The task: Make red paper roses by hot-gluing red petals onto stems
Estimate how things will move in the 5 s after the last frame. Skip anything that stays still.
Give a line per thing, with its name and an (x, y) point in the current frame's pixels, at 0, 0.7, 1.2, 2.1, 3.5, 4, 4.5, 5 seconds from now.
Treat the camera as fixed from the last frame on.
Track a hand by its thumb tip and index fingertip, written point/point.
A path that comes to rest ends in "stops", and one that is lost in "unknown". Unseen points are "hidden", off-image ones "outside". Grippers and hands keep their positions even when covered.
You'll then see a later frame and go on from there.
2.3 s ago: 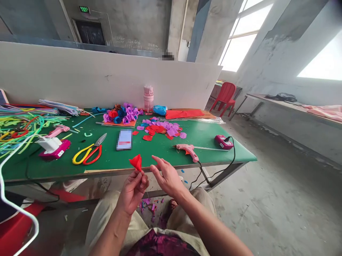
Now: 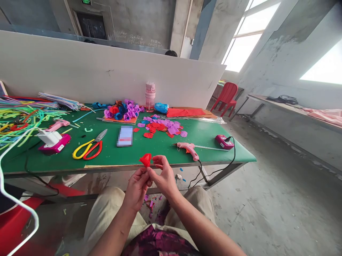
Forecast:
red paper rose: (146, 160) (145, 162) (140, 152) (165, 105) (150, 111) stops
left hand: (150, 172)/(150, 171) (151, 172)/(150, 173) (147, 164)/(145, 164) (167, 112)/(163, 113) (153, 117)/(152, 119) stops
right hand: (149, 168)/(152, 161) (164, 165)/(161, 169) (190, 150)/(190, 151) (190, 114)/(180, 121) (156, 118)/(154, 117) (154, 118)/(153, 117) stops

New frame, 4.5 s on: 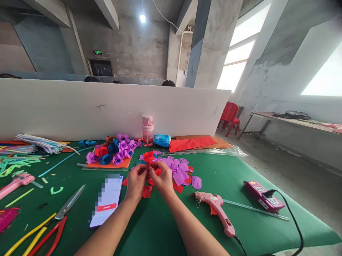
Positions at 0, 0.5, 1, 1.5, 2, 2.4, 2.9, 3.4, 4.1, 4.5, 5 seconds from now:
red paper rose: (148, 158) (149, 158) (150, 158) (151, 158) (151, 157) (150, 158) (148, 160) (146, 158) (155, 168) (143, 240) outside
left hand: (152, 168)/(150, 169) (152, 167)/(149, 170) (153, 168)/(150, 170) (154, 168)/(151, 171) (156, 165)/(153, 169) (155, 168)/(153, 170) (153, 167)/(151, 170) (153, 167)/(150, 168) (164, 182)/(162, 182) outside outside
right hand: (152, 168)/(150, 168) (152, 168)/(150, 169) (154, 169)/(152, 170) (154, 169)/(153, 169) (156, 166)/(155, 167) (155, 168)/(154, 168) (159, 163)/(158, 164) (163, 160)/(161, 159) outside outside outside

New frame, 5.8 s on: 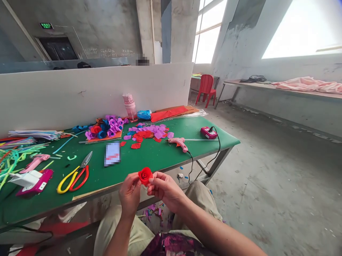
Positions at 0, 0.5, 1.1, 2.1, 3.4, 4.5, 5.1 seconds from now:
red paper rose: (145, 176) (145, 174) (147, 175) (155, 184) (141, 171) (132, 179) (122, 186)
left hand: (142, 179)/(142, 178) (142, 179)/(143, 177) (143, 180)/(144, 179) (154, 186)/(156, 189) (148, 182)/(148, 184) (134, 185)/(137, 183) (126, 195)/(127, 191)
right hand: (149, 180)/(152, 181) (150, 181)/(153, 183) (152, 180)/(154, 183) (157, 187)/(153, 185) (170, 175)/(168, 176) (156, 175)/(156, 178) (157, 138)/(155, 139)

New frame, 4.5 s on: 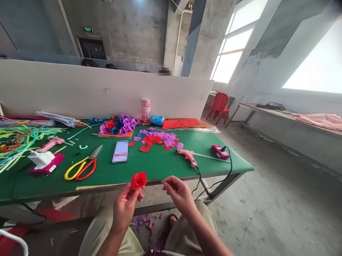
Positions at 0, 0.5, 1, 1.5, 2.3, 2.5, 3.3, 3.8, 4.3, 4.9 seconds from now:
red paper rose: (139, 181) (128, 186) (128, 183) (128, 176) (129, 166) (131, 165) (148, 182) (164, 142) (157, 139) (159, 141)
red paper petal: (144, 149) (144, 149) (144, 149) (143, 149) (147, 170) (149, 174) (172, 198) (172, 160) (174, 146) (163, 158)
left hand: (140, 188)/(142, 186) (131, 197)/(131, 193) (129, 190)/(130, 189) unknown
right hand: (164, 183)/(163, 187) (169, 145)/(166, 146) (149, 149)/(148, 148) (147, 149)/(147, 148) (143, 174)/(145, 170) (147, 179)/(148, 175) (172, 192)/(172, 193) (183, 170)/(183, 172) (172, 147)/(172, 147) (191, 155)/(193, 157)

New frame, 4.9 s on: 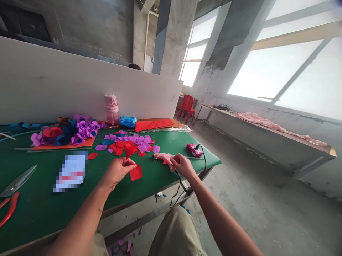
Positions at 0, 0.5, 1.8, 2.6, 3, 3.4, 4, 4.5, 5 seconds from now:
red paper rose: (130, 151) (131, 158) stops
red paper petal: (136, 173) (131, 178) stops
pink hot glue gun: (167, 159) (164, 154) (144, 169) (141, 171) (141, 171) (141, 171) (142, 170) (144, 169) (145, 168)
left hand: (139, 166)/(135, 168) (131, 173)/(131, 172) (126, 174)/(127, 175) (128, 173)/(127, 175) (128, 174)/(127, 175) (127, 174)/(127, 175) stops
right hand: (168, 161)/(171, 163) (167, 162)/(166, 160) (144, 177)/(146, 182) (141, 177)/(146, 181) (140, 178)/(145, 181) (140, 177)/(145, 182) (142, 176)/(146, 181) (143, 175)/(150, 179) (144, 174)/(150, 179)

